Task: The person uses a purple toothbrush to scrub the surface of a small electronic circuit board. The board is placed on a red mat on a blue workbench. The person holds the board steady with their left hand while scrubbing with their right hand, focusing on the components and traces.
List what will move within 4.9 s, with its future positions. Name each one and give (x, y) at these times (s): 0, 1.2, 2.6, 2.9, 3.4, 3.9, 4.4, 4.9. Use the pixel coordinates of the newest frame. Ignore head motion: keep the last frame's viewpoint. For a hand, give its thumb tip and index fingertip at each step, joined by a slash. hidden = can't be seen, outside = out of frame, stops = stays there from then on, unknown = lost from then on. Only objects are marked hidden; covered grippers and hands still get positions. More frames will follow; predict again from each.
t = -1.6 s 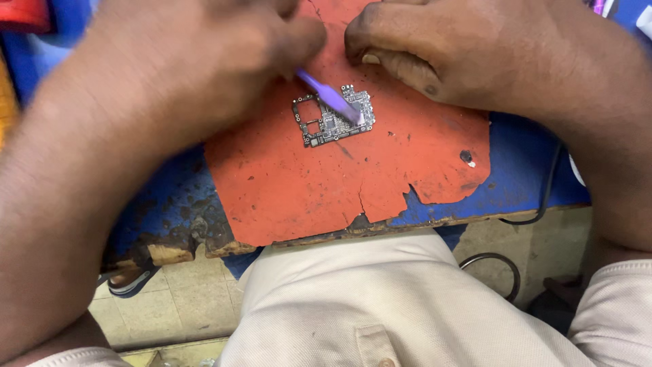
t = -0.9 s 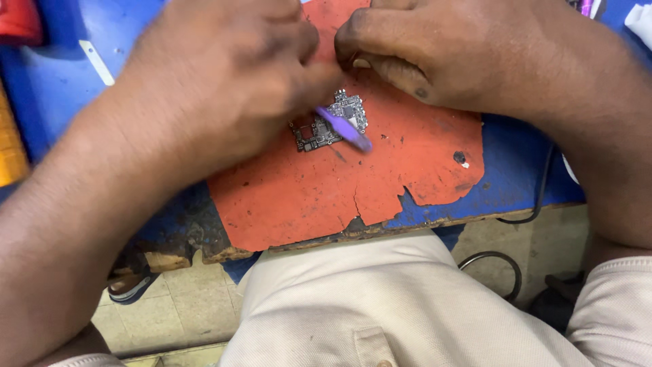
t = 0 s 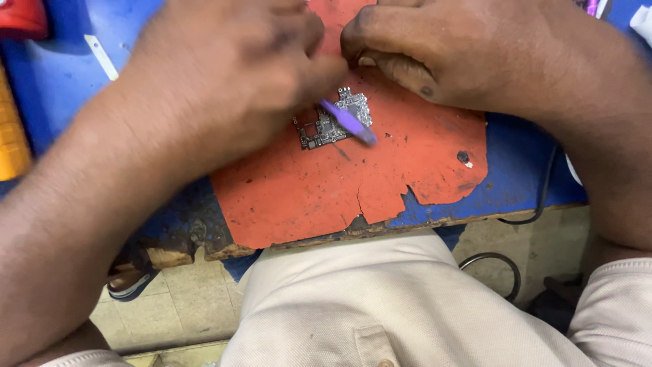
purple toothbrush: (338, 114) (327, 120) (323, 123) (324, 123) (316, 104) (327, 128) (327, 116) (316, 95)
left hand: (295, 88)/(305, 81) (291, 81)/(300, 71) (286, 89)/(308, 80) (290, 85)/(302, 71) (276, 72)/(269, 62) (288, 98)/(303, 87) (286, 85)/(293, 78) (283, 75)/(283, 61)

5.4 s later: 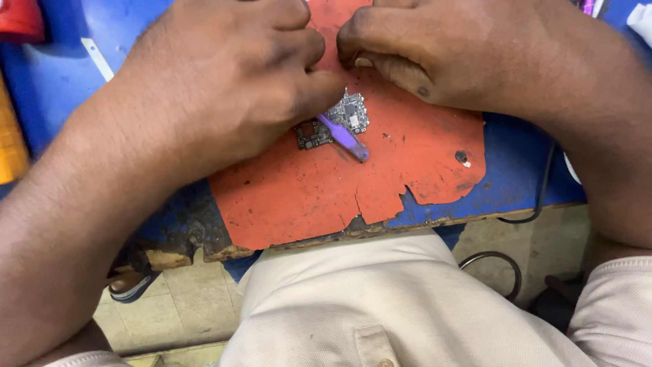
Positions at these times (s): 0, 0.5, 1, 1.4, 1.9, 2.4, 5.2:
purple toothbrush: (332, 126) (320, 102) (312, 86) (322, 97) (311, 78) (336, 101) (372, 78)
left hand: (302, 102)/(314, 88) (294, 72)/(297, 60) (278, 56)/(277, 52) (288, 67)/(287, 59) (265, 49)/(266, 52) (295, 66)/(294, 62) unknown
right hand: (371, 66)/(361, 53) (366, 62)/(345, 53) (370, 64)/(359, 54) (359, 63)/(343, 53) (368, 61)/(351, 49) (365, 65)/(360, 53) (424, 38)/(409, 48)

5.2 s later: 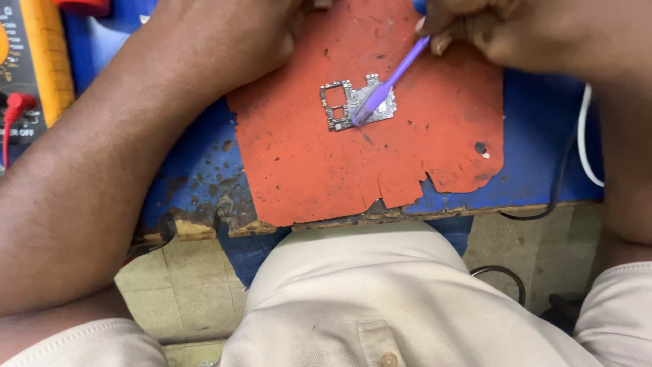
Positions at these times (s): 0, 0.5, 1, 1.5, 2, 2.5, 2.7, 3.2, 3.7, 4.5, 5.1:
purple toothbrush: (397, 73) (401, 69) (389, 88) (416, 61) (385, 105) (406, 90) (395, 103) (390, 109) (408, 106) (399, 105) (390, 93)
right hand: (450, 37)/(435, 45) (466, 21)/(437, 29) (463, 44)/(451, 50) (449, 49)/(434, 44) (462, 66)/(435, 66) (444, 86)/(442, 83) (446, 89)/(443, 84) (450, 107)/(442, 101) (451, 101)/(446, 100) (445, 92)/(455, 93) (448, 84)/(453, 85)

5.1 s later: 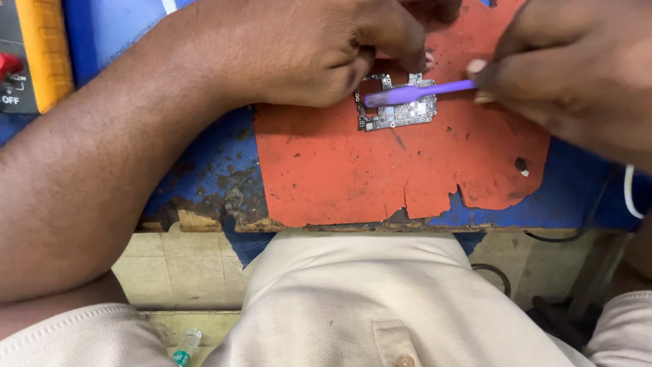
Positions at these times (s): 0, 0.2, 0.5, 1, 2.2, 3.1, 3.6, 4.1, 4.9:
purple toothbrush: (432, 90) (457, 84) (462, 82) (469, 98) (420, 119) (433, 88) (456, 59) (424, 95) (451, 56)
left hand: (360, 54)/(423, 59) (360, 53)/(424, 56) (373, 47)/(433, 50) (379, 46)/(435, 48) (378, 49)/(433, 49) (384, 57)/(445, 46) (377, 45)/(450, 36) (397, 29)/(388, 25) (386, 34)/(373, 42)
right hand: (502, 88)/(506, 90) (510, 83)/(510, 84) (506, 82)/(510, 82) (501, 95)/(509, 92) (506, 117)/(496, 109) (505, 66)/(481, 58) (513, 51)/(489, 43) (514, 67)/(487, 62) (524, 58)/(491, 53)

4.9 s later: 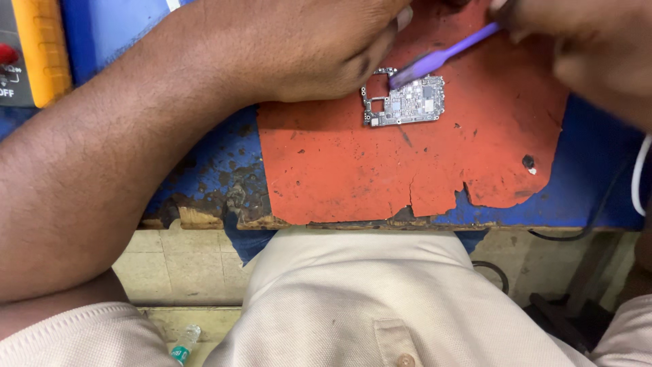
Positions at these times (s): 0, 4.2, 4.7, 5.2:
purple toothbrush: (455, 49) (406, 112) (470, 89) (445, 81)
left hand: (389, 26)/(376, 35) (391, 20)/(396, 17) unknown
right hand: (531, 51)/(498, 46) (526, 140)/(492, 106) (547, 102)/(523, 84) (538, 106)/(519, 87)

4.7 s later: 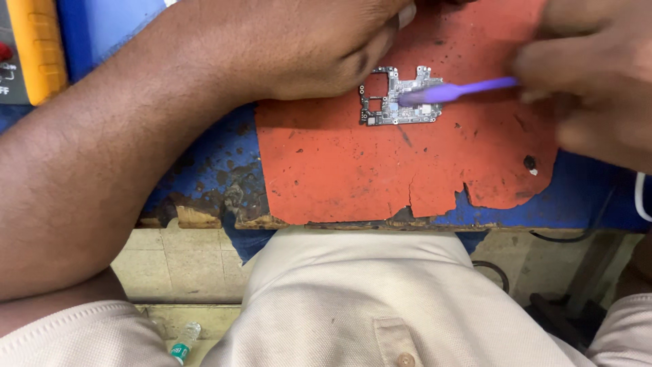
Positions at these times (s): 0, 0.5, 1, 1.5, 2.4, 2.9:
purple toothbrush: (469, 89) (444, 80) (463, 79) (441, 79) (454, 66) (480, 68)
right hand: (546, 101)/(522, 84) (538, 105)/(518, 87) (528, 104)/(516, 82) (538, 111)/(518, 88) (540, 93)/(515, 74) (563, 83)/(531, 72)

